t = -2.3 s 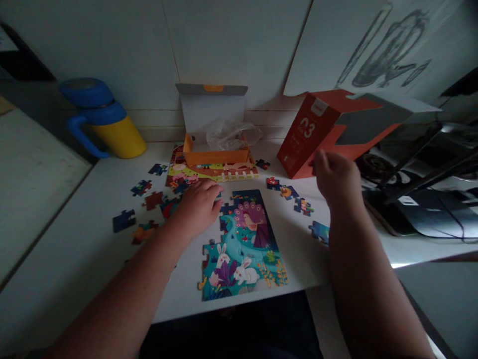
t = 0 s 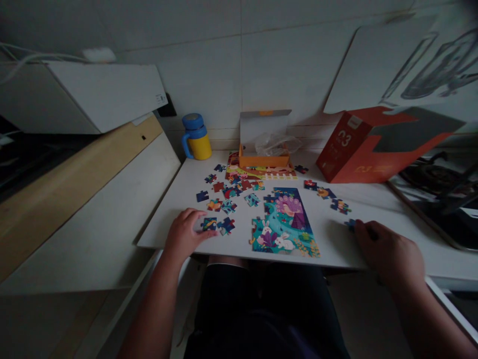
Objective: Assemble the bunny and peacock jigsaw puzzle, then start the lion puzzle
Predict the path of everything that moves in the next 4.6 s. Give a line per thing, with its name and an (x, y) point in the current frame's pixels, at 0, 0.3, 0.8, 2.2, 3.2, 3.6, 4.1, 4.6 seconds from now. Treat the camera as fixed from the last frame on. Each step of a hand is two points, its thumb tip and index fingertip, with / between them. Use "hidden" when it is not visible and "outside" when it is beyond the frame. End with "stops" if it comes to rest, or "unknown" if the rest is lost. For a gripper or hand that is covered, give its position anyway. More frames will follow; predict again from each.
navy puzzle piece with yellow streaks: (209, 224) (207, 224) (202, 222) (197, 214) (244, 189) (265, 178) (268, 186) (270, 191)
left hand: (214, 230)/(207, 216) (214, 228)/(206, 219) (212, 225)/(198, 221) (197, 215)/(192, 211) unknown
right hand: (357, 225)/(360, 238) (354, 224)/(359, 237) (353, 227)/(361, 241) (352, 228)/(360, 241) (352, 224)/(360, 235) (293, 181)/(295, 183) (273, 185)/(271, 186) (271, 189)/(269, 186)

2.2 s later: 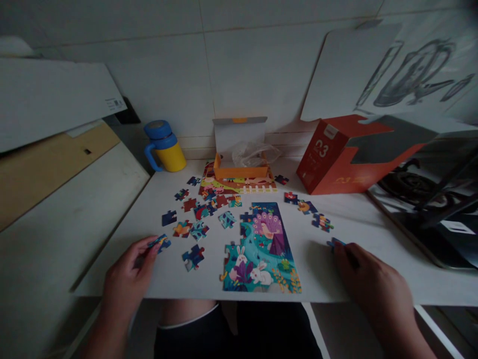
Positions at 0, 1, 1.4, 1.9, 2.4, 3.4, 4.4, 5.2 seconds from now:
navy puzzle piece with yellow streaks: (159, 243) (215, 211) (238, 197) (245, 202) (248, 208) stops
right hand: (335, 249)/(344, 263) (335, 246)/(344, 257) (269, 200)/(272, 202) (250, 202)/(249, 202) (249, 206)/(247, 202) (256, 200)/(252, 200) (249, 213)/(246, 204) (250, 210)/(250, 204)

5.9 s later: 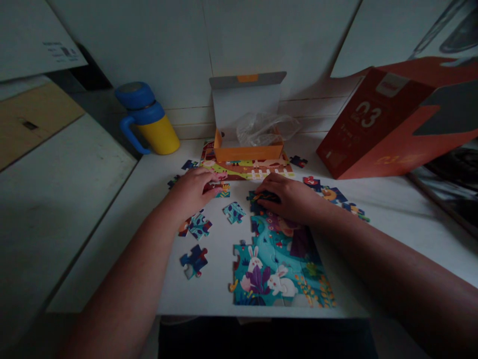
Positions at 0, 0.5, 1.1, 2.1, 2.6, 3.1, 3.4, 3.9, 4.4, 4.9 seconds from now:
teal puzzle piece with leaf pattern: (234, 212) (234, 212) (234, 212) (234, 212) (233, 212) (227, 210) (228, 207) (248, 199) (268, 204) (268, 204)
left hand: (219, 188)/(220, 183) (222, 196)/(221, 186) (223, 196)/(220, 187) (234, 217)/(236, 202) (232, 227)/(236, 205) (231, 227)/(224, 207) (236, 216)/(217, 207) (239, 204)/(235, 207) (210, 171)/(213, 169) (225, 200)/(223, 186)
right hand: (260, 200)/(255, 195) (260, 200)/(256, 195) (259, 202)/(255, 199) (261, 201)/(256, 198) (261, 201)/(256, 198) (261, 201)/(256, 198) (261, 201)/(256, 198) (258, 205)/(254, 199) (266, 191)/(275, 200) (267, 196)/(279, 203)

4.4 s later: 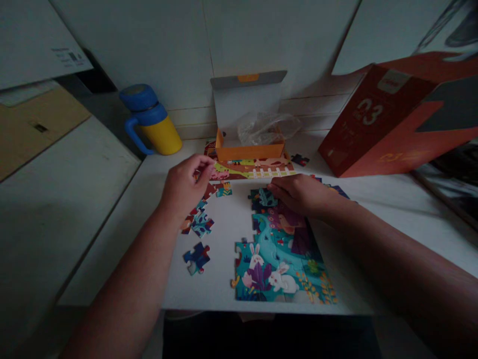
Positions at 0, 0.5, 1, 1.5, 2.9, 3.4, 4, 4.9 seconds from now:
puzzle piece with yellow flower: (223, 188) (223, 188) (225, 189) (235, 196) (231, 281) (229, 284) (242, 279) (241, 282)
left hand: (212, 170)/(215, 168) (227, 198)/(225, 185) (222, 198)/(217, 188) (231, 200)/(232, 193) (231, 299)/(240, 293) (235, 317)/(244, 294) (256, 319)/(258, 292) (224, 318)/(231, 304)

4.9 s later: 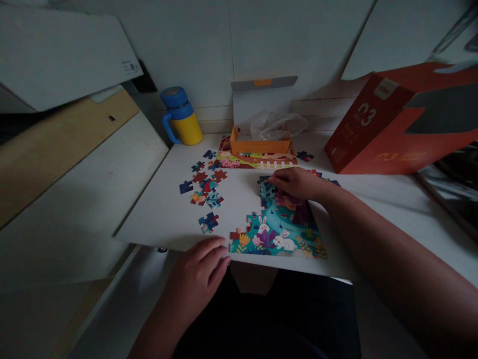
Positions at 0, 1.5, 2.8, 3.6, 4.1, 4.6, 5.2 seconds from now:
teal puzzle piece with leaf pattern: (270, 186) (269, 181) (269, 224) (292, 223) (291, 225) (291, 220) (287, 221)
left hand: (225, 259)/(231, 252) (205, 232)/(206, 215) (206, 231)/(207, 218) (231, 249)/(234, 238) (229, 241)/(231, 237) (232, 237)/(233, 236) (231, 236)/(232, 235)
right hand: (270, 179)/(278, 189) (276, 179)/(273, 175) (277, 233)/(277, 232) (301, 231)/(301, 231) (301, 231)/(299, 233) (301, 225)/(300, 227) (298, 228)/(297, 228)

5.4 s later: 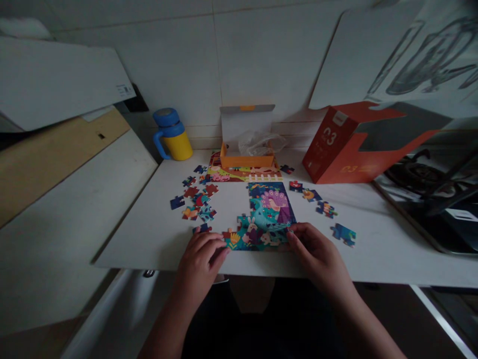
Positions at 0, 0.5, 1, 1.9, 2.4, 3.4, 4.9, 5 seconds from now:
teal puzzle piece with leaf pattern: (278, 229) (278, 230) (279, 231) (281, 229) (295, 233) (247, 239) (264, 224) (262, 225)
right hand: (288, 235)/(287, 236) (287, 235)/(286, 238) (289, 239)/(287, 241) (292, 237)/(291, 237) (309, 239)/(308, 236) (261, 246)/(256, 246) (272, 233)/(273, 236) (271, 233)/(271, 235)

